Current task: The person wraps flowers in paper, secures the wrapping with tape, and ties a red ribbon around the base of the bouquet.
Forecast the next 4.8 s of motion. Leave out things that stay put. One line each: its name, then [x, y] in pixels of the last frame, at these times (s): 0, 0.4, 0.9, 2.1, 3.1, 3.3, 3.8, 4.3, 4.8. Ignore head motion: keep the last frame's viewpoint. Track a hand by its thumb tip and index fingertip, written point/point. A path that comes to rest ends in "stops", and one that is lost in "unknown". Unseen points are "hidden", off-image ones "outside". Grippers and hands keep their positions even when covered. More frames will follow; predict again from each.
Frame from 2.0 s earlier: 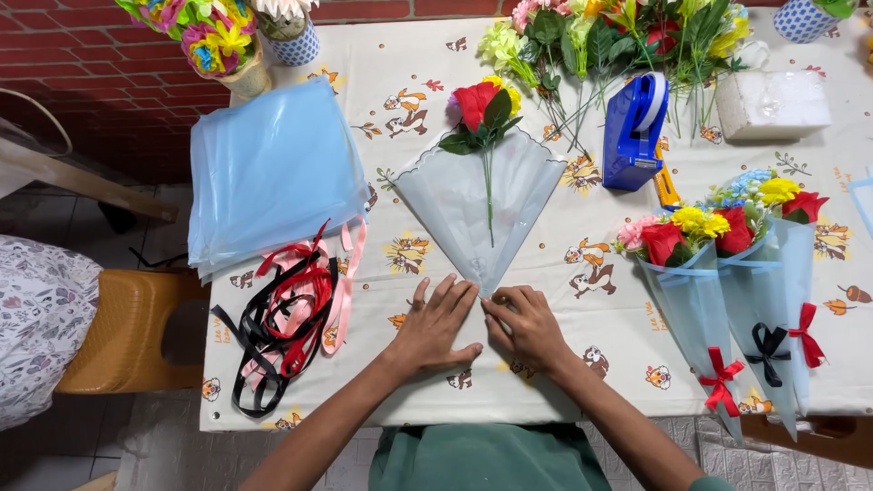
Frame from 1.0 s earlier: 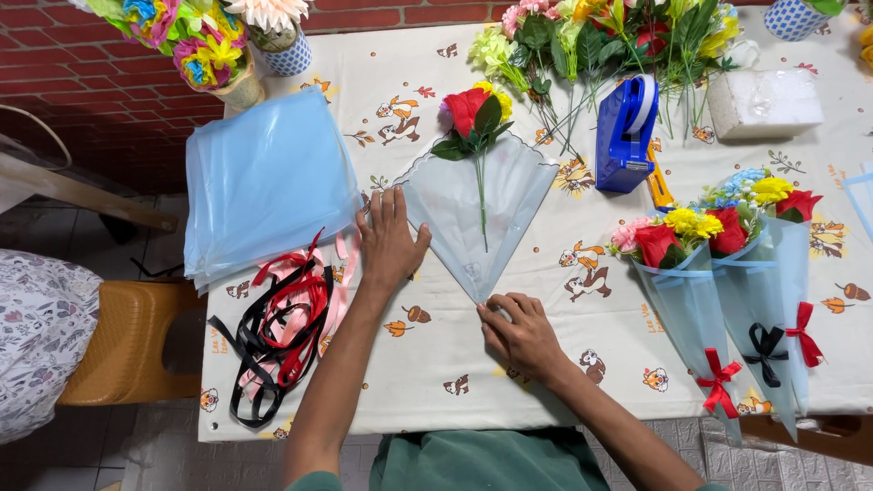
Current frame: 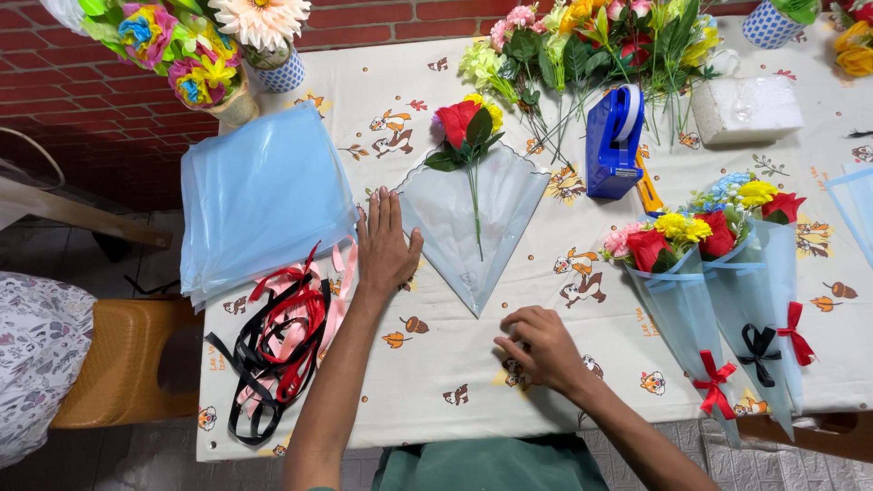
right hand: [499, 339]/[507, 341] [610, 209]/[609, 207] [621, 168]/[630, 163] [632, 184]/[635, 173] [429, 221]/[410, 199] [425, 222]/[409, 200] [418, 226]/[407, 200] [419, 222]/[413, 188] [418, 221]/[423, 192]

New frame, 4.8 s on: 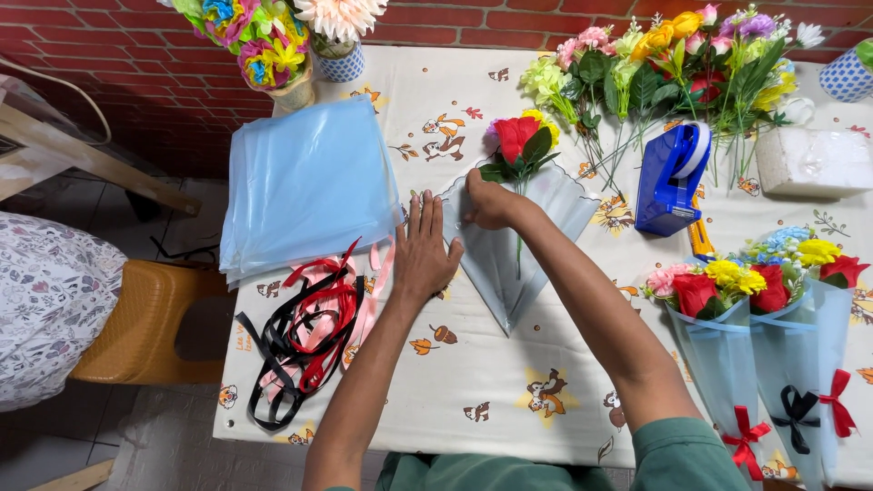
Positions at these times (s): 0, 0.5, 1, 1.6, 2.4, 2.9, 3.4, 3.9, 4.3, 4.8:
left hand: [456, 243]/[439, 200] [457, 244]/[438, 200] [457, 244]/[438, 200] [457, 243]/[438, 200] [457, 242]/[438, 199] [458, 241]/[439, 200] [462, 234]/[445, 195] [509, 263]/[511, 233] [556, 272]/[533, 242] [521, 274]/[508, 238]
right hand: [464, 221]/[473, 193] [471, 217]/[473, 193] [459, 222]/[469, 192] [461, 221]/[470, 190] [457, 222]/[471, 189] [470, 214]/[473, 189] [576, 221]/[570, 216] [568, 240]/[596, 220] [561, 231]/[575, 209] [522, 238]/[526, 208]

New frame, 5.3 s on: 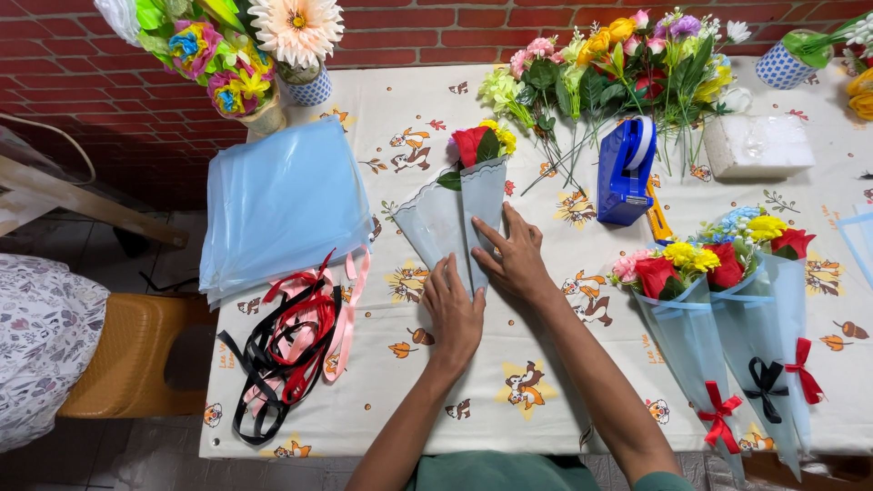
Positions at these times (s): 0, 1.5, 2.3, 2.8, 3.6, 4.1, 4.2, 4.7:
red and yellow flower bouquet in pale blue wrapping paper: [472, 220] [480, 215] [484, 220] [481, 224] [474, 231] [479, 224] [484, 222] [489, 229]
left hand: [480, 291]/[453, 255] [488, 315]/[487, 291] [501, 318]/[475, 284] [500, 317]/[498, 315] [498, 319]/[500, 317] [503, 326]/[505, 327] [507, 327]/[510, 326] [519, 308]/[516, 305]
right hand: [473, 250]/[473, 219] [493, 250]/[484, 235] [494, 237]/[524, 201] [501, 236]/[498, 222] [489, 233]/[479, 238] [493, 222]/[483, 222] [497, 217]/[487, 218] [501, 220]/[490, 219]

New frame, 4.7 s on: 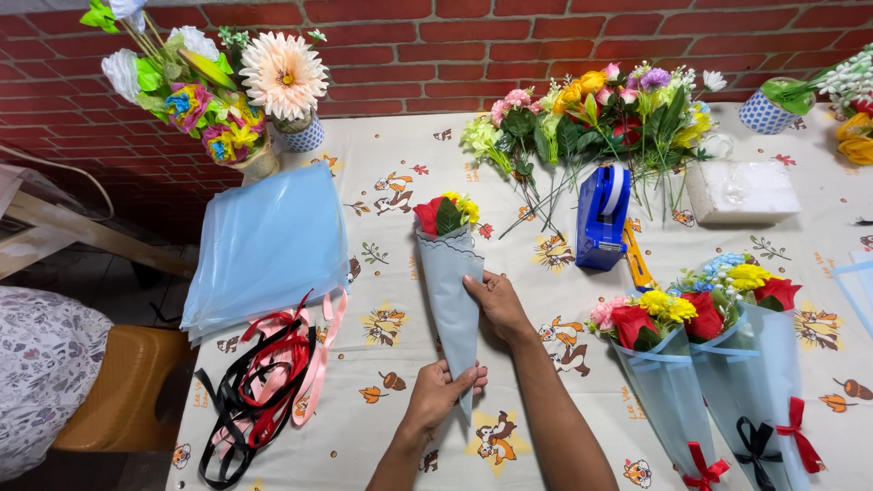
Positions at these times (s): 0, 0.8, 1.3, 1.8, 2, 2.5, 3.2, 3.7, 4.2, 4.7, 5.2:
red and yellow flower bouquet in pale blue wrapping paper: [453, 286] [452, 261] [448, 211] [454, 218] [449, 223] [446, 228] [444, 237] [448, 244] [426, 241] [391, 238] [392, 231]
left hand: [477, 370]/[478, 365] [428, 316]/[427, 301] [459, 237]/[419, 197] [438, 225]/[418, 214] [440, 225]/[430, 221] [426, 224]/[422, 220] [458, 265]/[453, 244] [470, 273]/[464, 255] [441, 254]/[438, 250] [378, 229]/[379, 233] [386, 228]/[386, 233]
right hand: [464, 278]/[455, 276] [462, 259]/[463, 269] [480, 242]/[467, 215] [487, 243]/[471, 218] [486, 249]/[469, 224] [480, 254]/[463, 231] [489, 259]/[472, 234] [494, 272]/[479, 253] [501, 290]/[495, 263] [555, 304]/[560, 283] [561, 285]/[565, 281]

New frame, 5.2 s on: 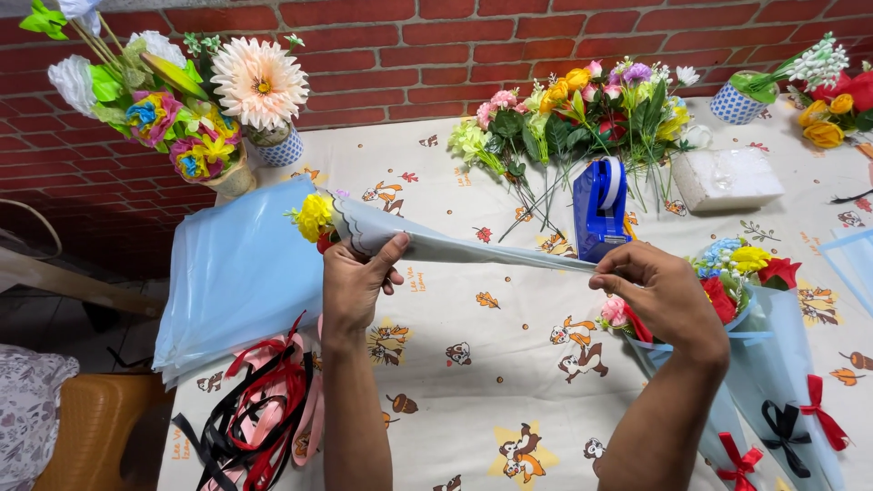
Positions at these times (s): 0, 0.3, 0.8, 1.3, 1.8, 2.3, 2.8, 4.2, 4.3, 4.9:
red and yellow flower bouquet in pale blue wrapping paper: [409, 240] [408, 242] [405, 246] [414, 242] [419, 248] [421, 244] [413, 241] [408, 243] [416, 246] [428, 249]
left hand: [405, 237]/[404, 243] [405, 236]/[405, 242] [398, 242]/[395, 241] [415, 236]/[409, 250] [416, 241]/[415, 241] [428, 246]/[424, 246] [414, 232]/[408, 246] [411, 235]/[403, 248] [420, 238]/[412, 249] [439, 246]/[428, 252]
right hand: [594, 284]/[598, 279] [600, 281]/[598, 274] [597, 282]/[605, 264] [605, 281]/[610, 262] [607, 274]/[612, 258] [610, 274]/[615, 258] [606, 277]/[601, 262] [626, 274]/[627, 275] [644, 236]/[643, 251] [615, 232]/[616, 232]

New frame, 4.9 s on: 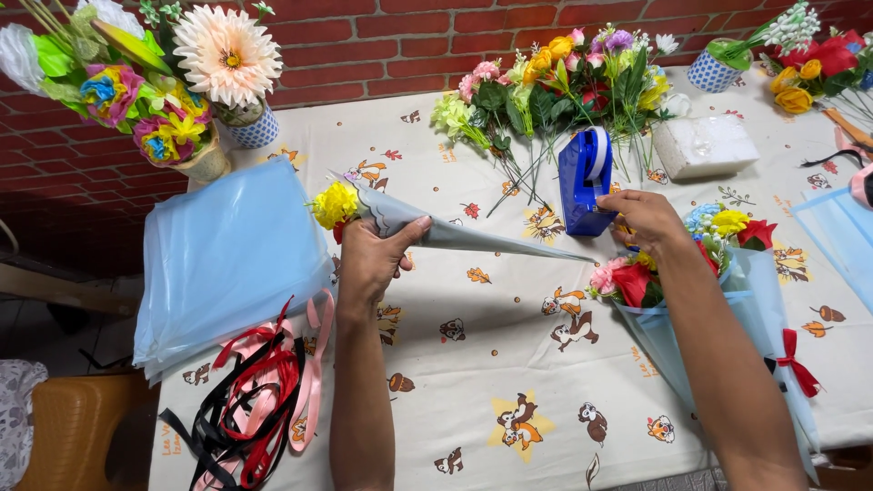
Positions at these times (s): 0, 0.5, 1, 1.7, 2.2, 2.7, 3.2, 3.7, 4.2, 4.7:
red and yellow flower bouquet in pale blue wrapping paper: [417, 226] [420, 228] [432, 226] [430, 225] [430, 224] [433, 224] [436, 224] [445, 226] [439, 227] [464, 216]
left hand: [429, 222]/[417, 229] [431, 223]/[420, 230] [458, 232]/[449, 239] [460, 230]/[456, 238] [463, 230]/[457, 240] [469, 238]/[463, 241] [472, 241]/[470, 247] [487, 247]/[481, 247] [476, 243]/[472, 237] [377, 205]/[382, 190]
right hand: [601, 203]/[601, 204] [604, 233]/[604, 232] [470, 224]/[469, 211] [461, 228]/[459, 223] [458, 231]/[456, 221] [459, 227]/[469, 201] [470, 223]/[477, 204] [472, 222]/[489, 201] [474, 279]/[467, 222] [497, 252]/[483, 232]

